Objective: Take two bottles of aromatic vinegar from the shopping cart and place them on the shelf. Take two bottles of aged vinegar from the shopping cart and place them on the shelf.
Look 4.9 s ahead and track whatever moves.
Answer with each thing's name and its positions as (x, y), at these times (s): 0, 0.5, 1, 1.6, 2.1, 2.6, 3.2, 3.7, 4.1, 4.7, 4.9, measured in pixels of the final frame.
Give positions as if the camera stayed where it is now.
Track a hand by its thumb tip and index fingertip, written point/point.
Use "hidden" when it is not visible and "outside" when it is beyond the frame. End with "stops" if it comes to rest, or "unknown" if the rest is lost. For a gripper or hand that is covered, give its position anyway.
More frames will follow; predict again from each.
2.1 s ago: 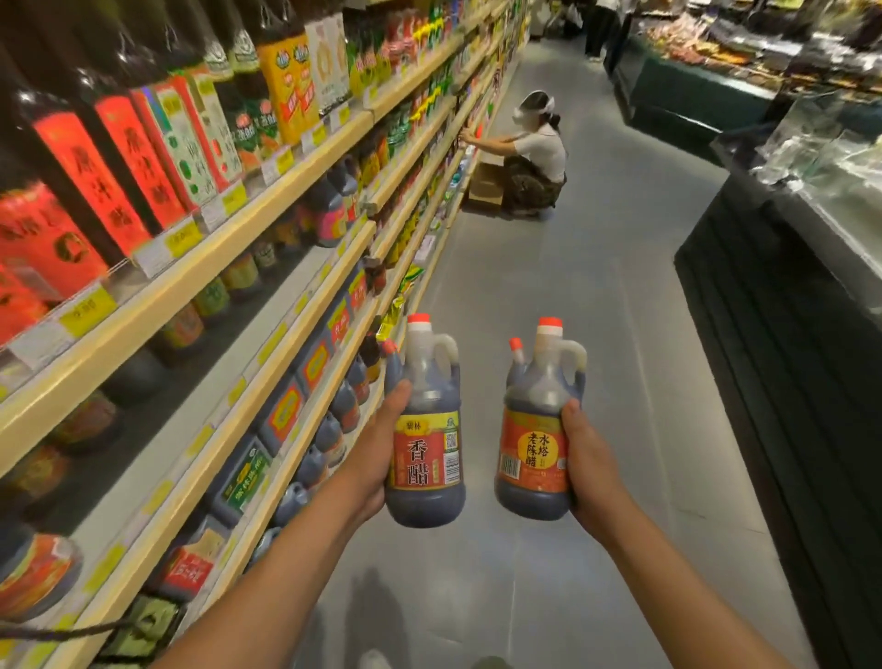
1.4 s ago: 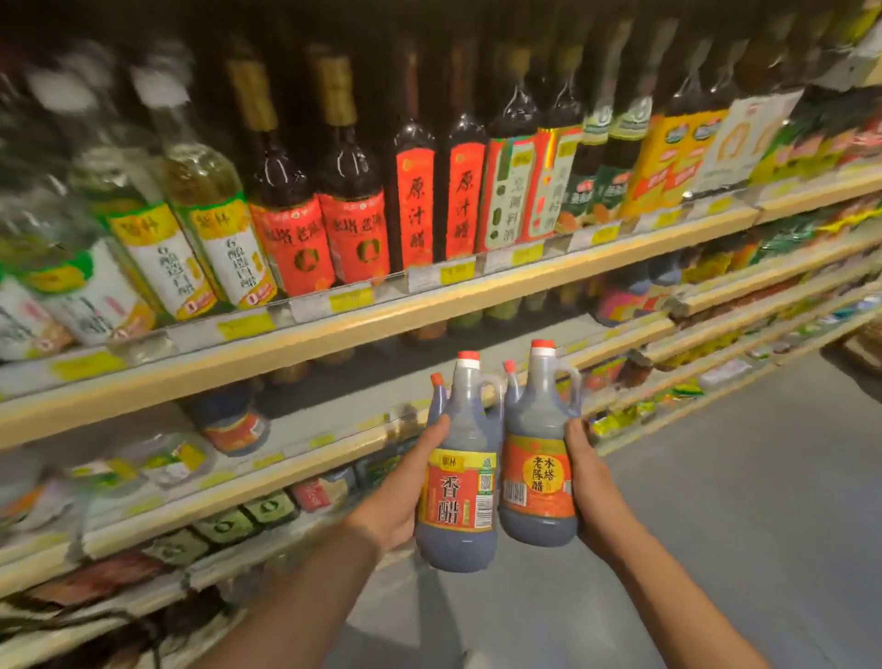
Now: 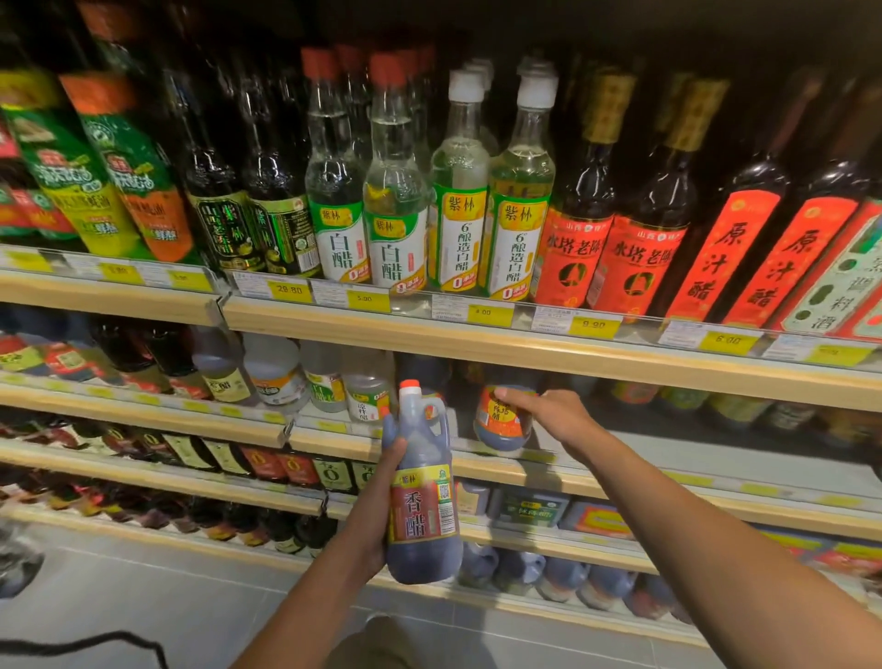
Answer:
aromatic vinegar jug with red and yellow label: (420, 494) (400, 483) (415, 490) (526, 518) (559, 517) (550, 441) (535, 403) (530, 400) stops
aged vinegar jug with yellow circle on orange label: (506, 408) (477, 399) stops
left hand: (413, 440)/(444, 455) (389, 430)/(415, 440) (404, 439)/(426, 446) (532, 464)/(536, 471) (564, 460)/(577, 479) (521, 429)/(526, 423) (518, 419)/(525, 396) (523, 420)/(523, 398) (514, 444)/(504, 418) (420, 512)/(408, 478) (332, 550)/(330, 523)
right hand: (498, 391)/(515, 405) (466, 411)/(491, 417) (469, 422)/(490, 417) (566, 503)/(549, 513) (558, 518)/(550, 505) (544, 449)/(553, 427) (527, 408)/(540, 410) (528, 406)/(540, 417) (553, 423)/(564, 413) (443, 515)/(452, 466) (361, 569)/(369, 510)

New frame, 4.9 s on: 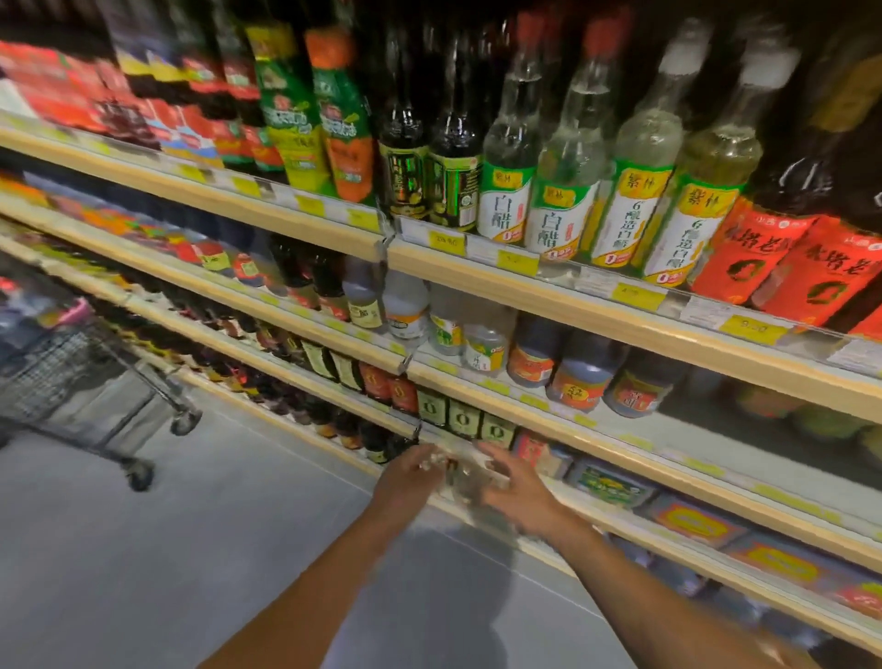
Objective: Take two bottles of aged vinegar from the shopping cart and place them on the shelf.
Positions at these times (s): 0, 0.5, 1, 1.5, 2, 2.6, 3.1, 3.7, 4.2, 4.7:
left hand: (450, 468)/(446, 446) (149, 505)/(153, 476) (36, 466)/(21, 445) outside outside outside outside outside outside outside
right hand: (466, 490)/(475, 446) (205, 501)/(222, 447) (90, 430)/(94, 396) (17, 324)/(20, 310) outside outside outside outside outside outside

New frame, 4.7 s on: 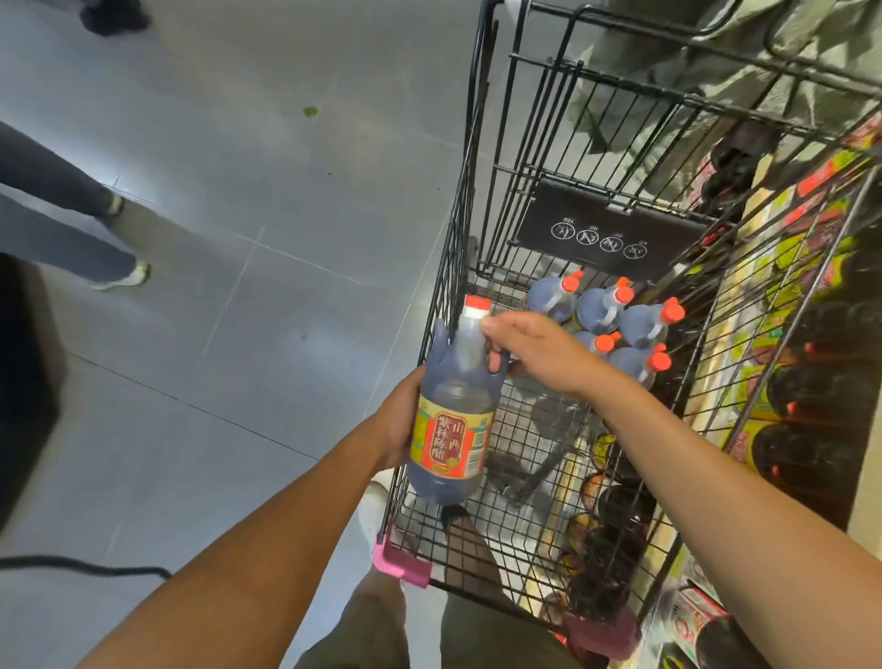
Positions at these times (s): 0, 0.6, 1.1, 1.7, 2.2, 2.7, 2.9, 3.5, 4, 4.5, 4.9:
Shanxi vinegar jug with red panel label: (455, 410) (457, 409) (455, 409) (450, 408) (445, 410) (448, 410) (446, 409) (443, 384) (433, 356) (454, 360) (508, 497)
aged vinegar jug with brown label: (553, 295) (550, 297) (527, 355) (541, 445) (537, 438) (540, 427) (542, 421) (565, 399) (552, 399) (573, 489) outside
left hand: (453, 354)/(476, 382) (443, 358)/(474, 381) (437, 360)/(467, 379) (438, 359)/(470, 379) (433, 360)/(465, 380) (438, 362)/(465, 385) (434, 363)/(465, 387) (423, 335)/(469, 368) (396, 278)/(454, 319) (436, 269)/(492, 340) (548, 486)/(575, 558)
right hand: (483, 320)/(489, 355) (536, 307)/(530, 310) (533, 382)/(533, 366) (537, 481)/(552, 467) (523, 465)/(555, 416) (519, 441)/(548, 404) (530, 427)/(552, 396) (596, 409)/(553, 378) (566, 388)/(538, 363) (592, 542)/(548, 468) outside

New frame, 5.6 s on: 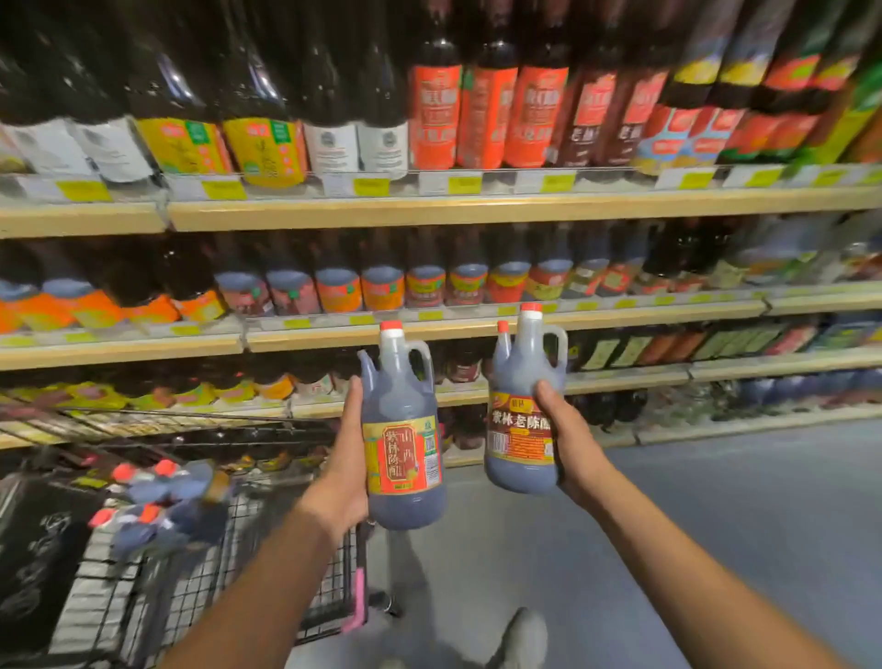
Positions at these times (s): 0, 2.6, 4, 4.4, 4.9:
Shanxi vinegar jug with red panel label: (401, 439) outside outside outside outside
aged vinegar jug with brown label: (525, 411) outside outside outside outside
left hand: (365, 377)/(412, 394) outside outside outside outside
right hand: (526, 386)/(506, 391) outside outside outside outside

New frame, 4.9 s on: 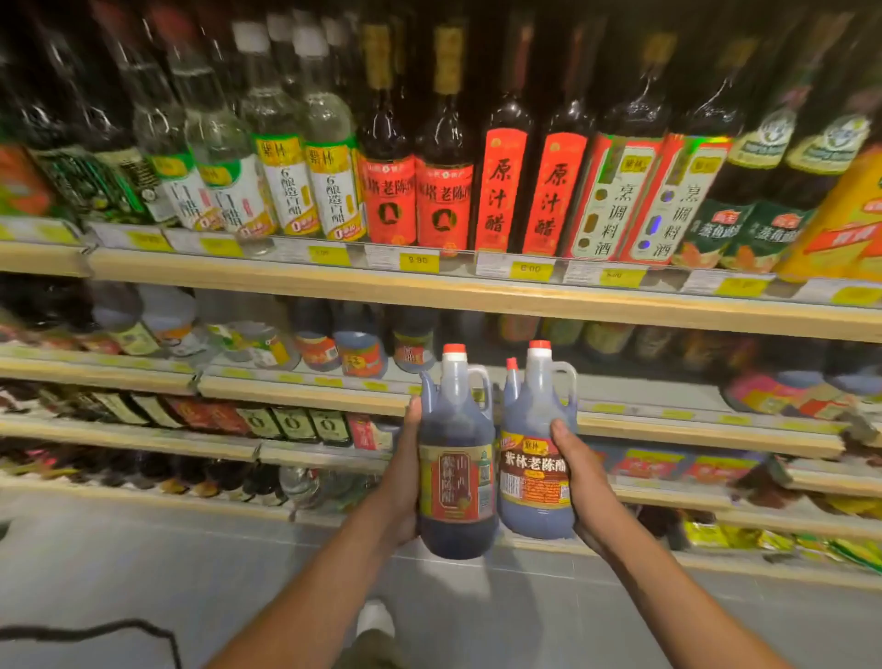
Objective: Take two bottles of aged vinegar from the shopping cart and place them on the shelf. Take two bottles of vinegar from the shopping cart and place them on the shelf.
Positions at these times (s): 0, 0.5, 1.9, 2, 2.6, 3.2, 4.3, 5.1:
Shanxi vinegar jug with red panel label: (456, 465) (440, 470) (373, 449) (374, 448) (431, 453) (535, 452) (521, 356) (524, 358)
aged vinegar jug with brown label: (537, 452) (507, 453) (461, 348) stops
left hand: (420, 401)/(466, 416) (406, 405)/(455, 418) (340, 401)/(386, 419) (340, 401)/(384, 418) (399, 395)/(447, 414) (499, 385)/(551, 415) (502, 376)/(517, 349) (500, 409)/(491, 385)
right hand: (542, 427)/(521, 424) (497, 438)/(489, 436) (457, 356)/(482, 360) (457, 360)/(479, 364) (486, 410)/(484, 393) (534, 462)/(524, 455) (515, 370)/(524, 366) (537, 412)/(563, 373)

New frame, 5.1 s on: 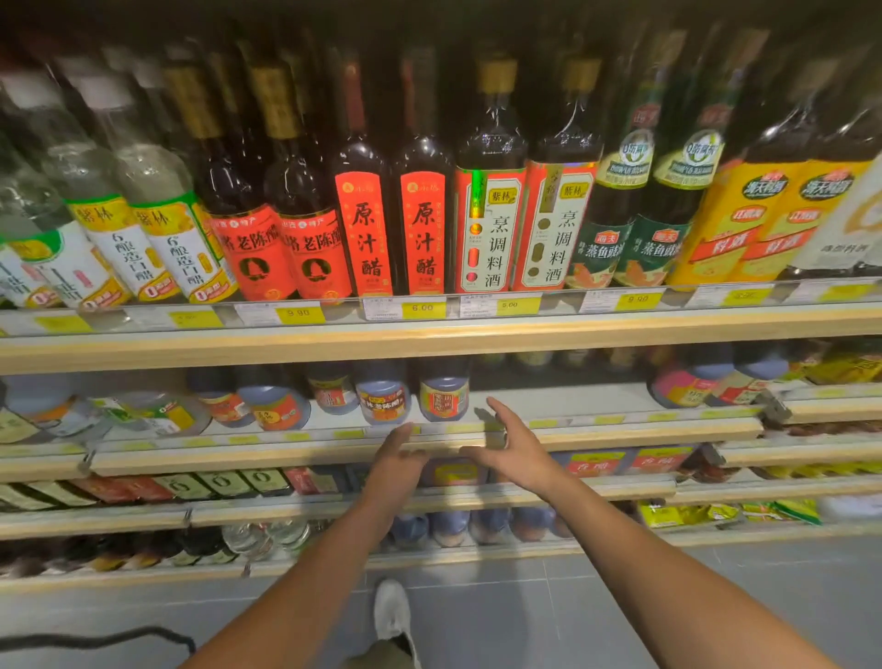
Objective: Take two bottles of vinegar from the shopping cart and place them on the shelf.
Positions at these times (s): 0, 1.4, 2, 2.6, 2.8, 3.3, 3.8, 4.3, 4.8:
left hand: (424, 448)/(415, 421) outside outside outside outside outside outside outside outside
right hand: (460, 447)/(487, 398) outside outside outside outside outside outside outside outside

